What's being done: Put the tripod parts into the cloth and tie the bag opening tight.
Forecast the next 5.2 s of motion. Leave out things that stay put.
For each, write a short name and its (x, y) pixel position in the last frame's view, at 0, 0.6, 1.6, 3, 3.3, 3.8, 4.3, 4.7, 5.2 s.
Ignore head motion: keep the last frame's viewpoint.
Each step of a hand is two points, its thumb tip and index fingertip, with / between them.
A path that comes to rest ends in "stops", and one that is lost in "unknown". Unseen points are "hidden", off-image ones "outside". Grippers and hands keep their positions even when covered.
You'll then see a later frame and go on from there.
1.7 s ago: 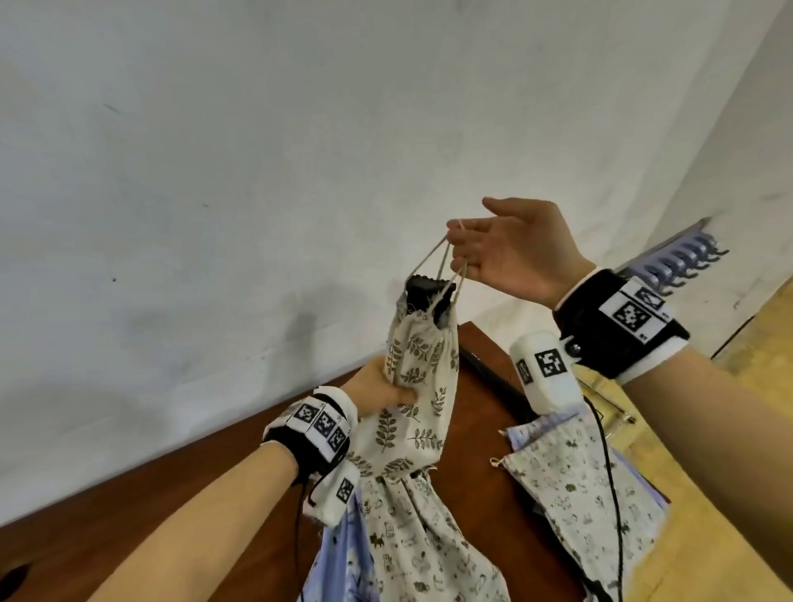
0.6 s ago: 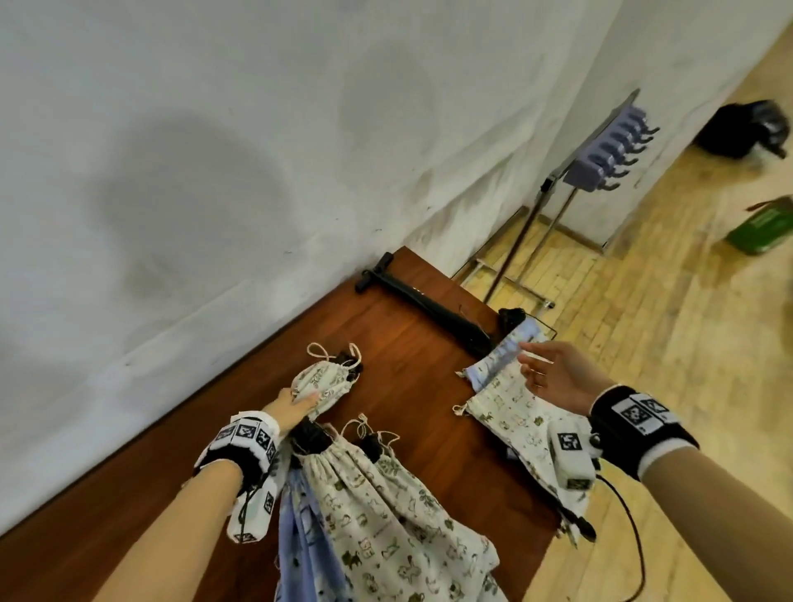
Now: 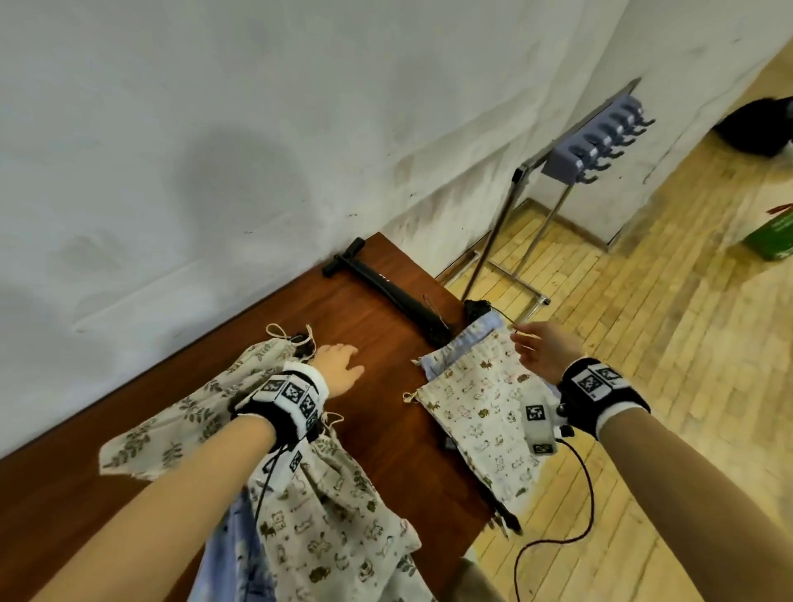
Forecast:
cream animal-print drawstring bag: (486, 416) (492, 420) (444, 400) (363, 365) (363, 358) (355, 361) stops
black hand pump: (394, 295) (394, 295) hidden (387, 288) (384, 295) (409, 251) (424, 273) (422, 282) (424, 291)
left hand: (360, 365)/(353, 349) (433, 383)/(424, 377) (423, 308)/(379, 313) (327, 334)/(349, 327) (322, 316)/(349, 312) (320, 271)/(330, 277) (336, 153)/(290, 124) (355, 166)/(364, 201) (400, 156)/(401, 153)
right hand: (516, 331)/(512, 331) (485, 333)/(475, 332) (527, 346)/(494, 324) (397, 301)/(400, 287) (390, 307)/(397, 296) (404, 265)/(403, 239) (408, 300)/(410, 267) (398, 292)/(407, 260) (401, 275)/(406, 225)

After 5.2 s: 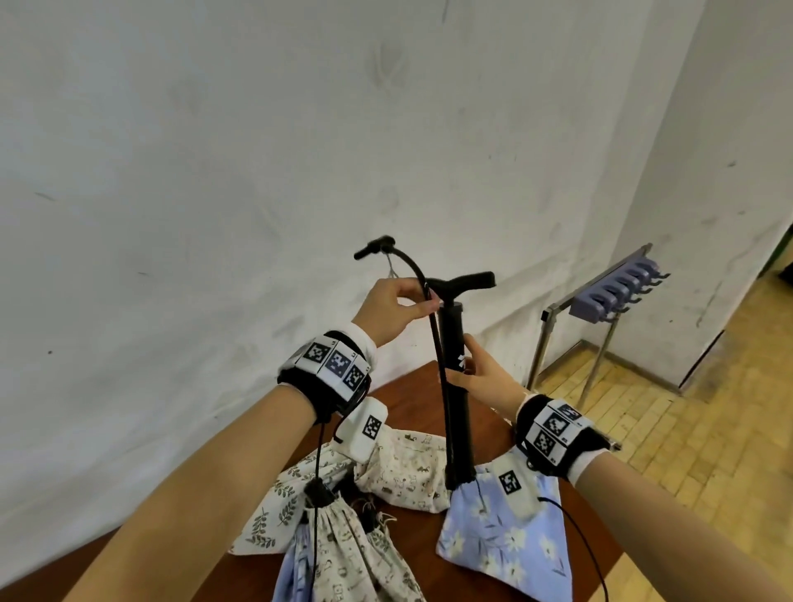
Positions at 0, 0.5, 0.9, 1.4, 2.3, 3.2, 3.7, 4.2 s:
black hand pump: (455, 382) (454, 402) (455, 411) (458, 410) (456, 406) (462, 374) (453, 368) (446, 373)
left hand: (436, 301)/(437, 299) (428, 291)/(432, 290) (432, 294)/(431, 291) (423, 293)/(418, 296) (447, 323)/(437, 310) (441, 316)/(454, 330) (407, 302)/(427, 333) (410, 344)/(410, 342)
right hand: (440, 372)/(443, 340) (441, 385)/(434, 343) (442, 397)/(426, 358) (447, 400)/(427, 358) (438, 377)/(433, 349) (429, 357)/(437, 341) (430, 349)/(431, 344) (418, 357)/(419, 353)

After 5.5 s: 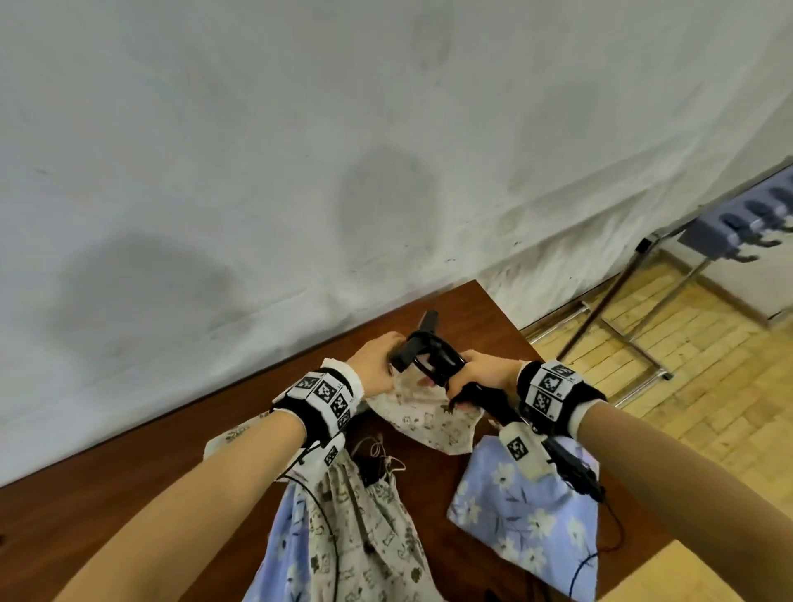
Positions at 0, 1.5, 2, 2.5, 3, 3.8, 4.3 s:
cream animal-print drawstring bag: (428, 410) (406, 376) (435, 396) (434, 451) (417, 459) (420, 476) (419, 458)
black hand pump: (493, 402) (468, 480) (460, 430) (466, 372) (444, 402) (416, 408) (410, 382)
left hand: (397, 381)/(410, 352) (398, 457)/(473, 419) (416, 458)/(442, 409) (386, 506)/(464, 396) (452, 417)/(461, 381) (419, 438)/(411, 376) (406, 407)/(404, 371)
right hand: (444, 397)/(436, 390) (422, 446)/(431, 460) (449, 367)/(440, 372) (468, 398)/(458, 391) (466, 422)/(448, 421) (467, 434)/(476, 434) (465, 395)/(454, 380)

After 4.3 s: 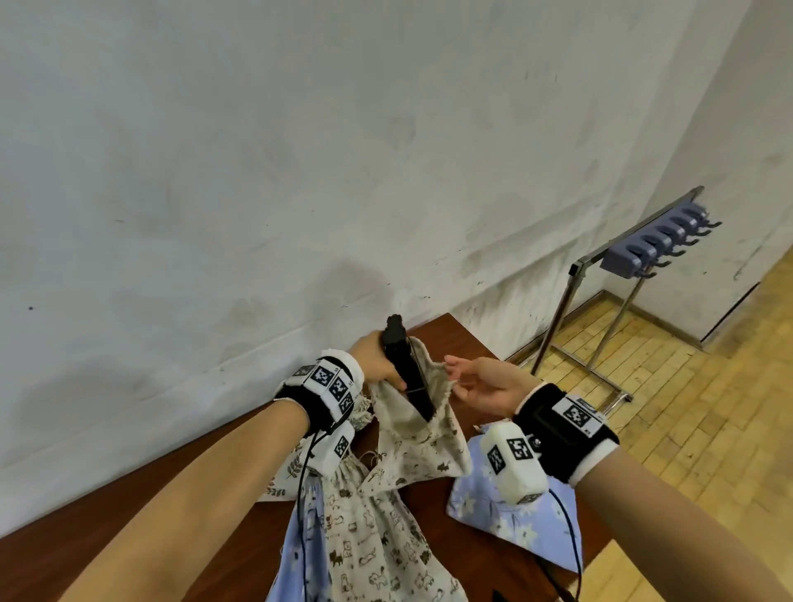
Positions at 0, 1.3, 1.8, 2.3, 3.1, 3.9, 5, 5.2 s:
cream animal-print drawstring bag: (419, 434) (418, 419) (406, 421) (434, 409) (404, 385) (414, 428) (421, 416) (421, 416)
black hand pump: (406, 370) (436, 374) (443, 379) (435, 364) (431, 347) (410, 323) (424, 351) (424, 351)
blue floral drawstring bag: (518, 511) (518, 511) (518, 511) (518, 511) (518, 511) (518, 511) (518, 511) (520, 487)
left hand: (405, 389)/(401, 363) (411, 331)/(419, 313) (416, 341)/(427, 313) (449, 345)/(445, 338) (454, 346)/(447, 329) (434, 333)/(419, 339) (483, 383)/(481, 375) (507, 420)/(499, 409)
right hand: (450, 372)/(441, 362) (427, 355)/(413, 345) (431, 344)/(425, 353) (423, 317)/(424, 323) (424, 276)/(435, 281) (497, 322)/(489, 326) (570, 384)/(570, 378) (580, 405)/(579, 399)

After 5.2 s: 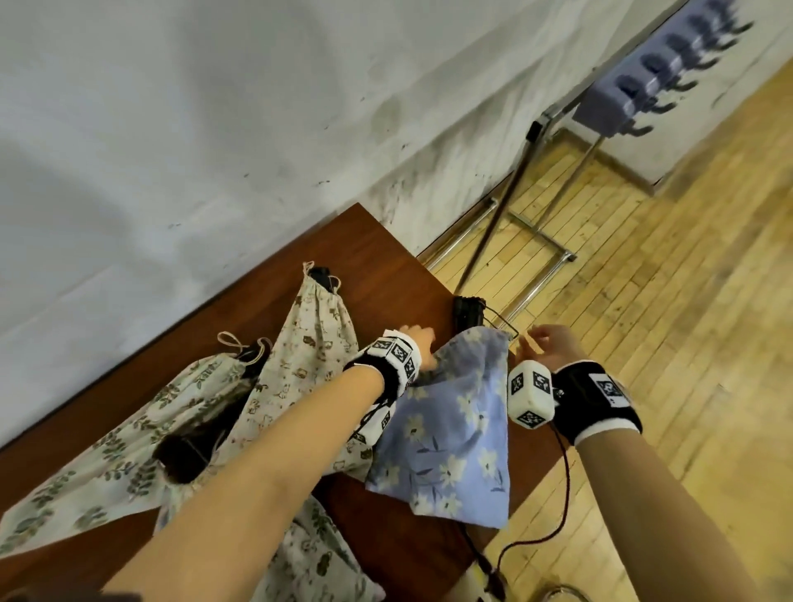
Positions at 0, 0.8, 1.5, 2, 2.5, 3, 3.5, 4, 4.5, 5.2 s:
blue floral drawstring bag: (449, 428) (373, 329) (317, 425) (323, 503) (323, 503) (323, 503) (323, 503) (323, 503) (323, 503) (314, 407)
black hand pump: (468, 314) (468, 314) (493, 334) (758, 277) (404, 397) (398, 439) (454, 407) (505, 408) (480, 391) (477, 482)
left hand: (434, 360)/(426, 341) (369, 231)/(359, 237) (290, 501)/(290, 489) (354, 311)/(427, 438) (423, 471)/(472, 422) outside/(552, 546) (571, 573)/(689, 556) (685, 540)/(725, 517) (570, 483)/(587, 454) (342, 501)/(333, 439)
right hand: (525, 337)/(525, 332) (493, 406)/(488, 405) (462, 410)/(480, 366) (495, 448)/(577, 359) (392, 577)/outside unknown

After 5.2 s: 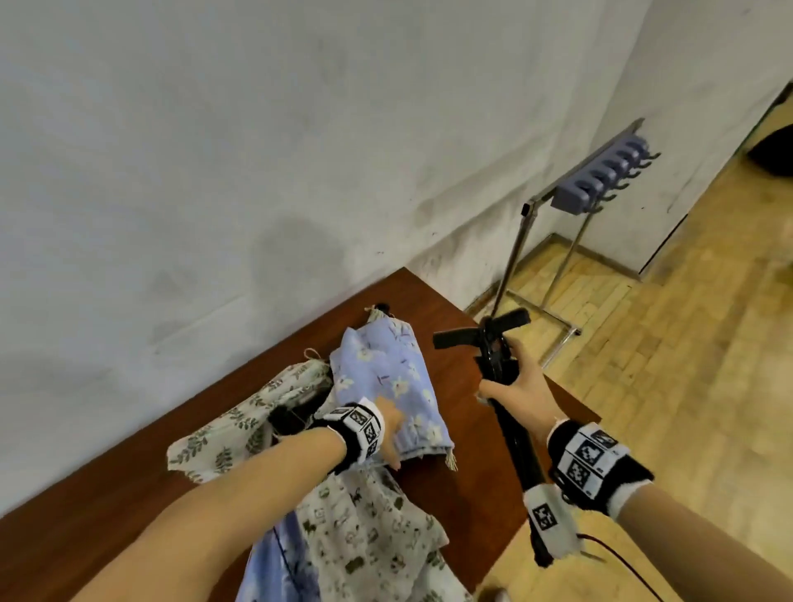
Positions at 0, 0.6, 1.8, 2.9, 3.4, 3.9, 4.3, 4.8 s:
blue floral drawstring bag: (387, 385) (378, 385) (377, 378) (394, 382) (399, 373) (420, 395) (421, 435) (428, 398)
black hand pump: (514, 428) (501, 485) (439, 481) (458, 493) (459, 484) (436, 425) (418, 379) (415, 324)
left hand: (410, 455)/(398, 418) (383, 451)/(374, 443) (370, 403)/(374, 412) (355, 380)/(376, 382) (374, 430)/(391, 413) (406, 426)/(443, 374) (433, 398)/(446, 391) (430, 325)/(432, 332)
right hand: (479, 388)/(495, 336) (456, 472)/(448, 421) (402, 484)/(400, 487) (400, 414)/(400, 423) (430, 375)/(418, 392) unknown

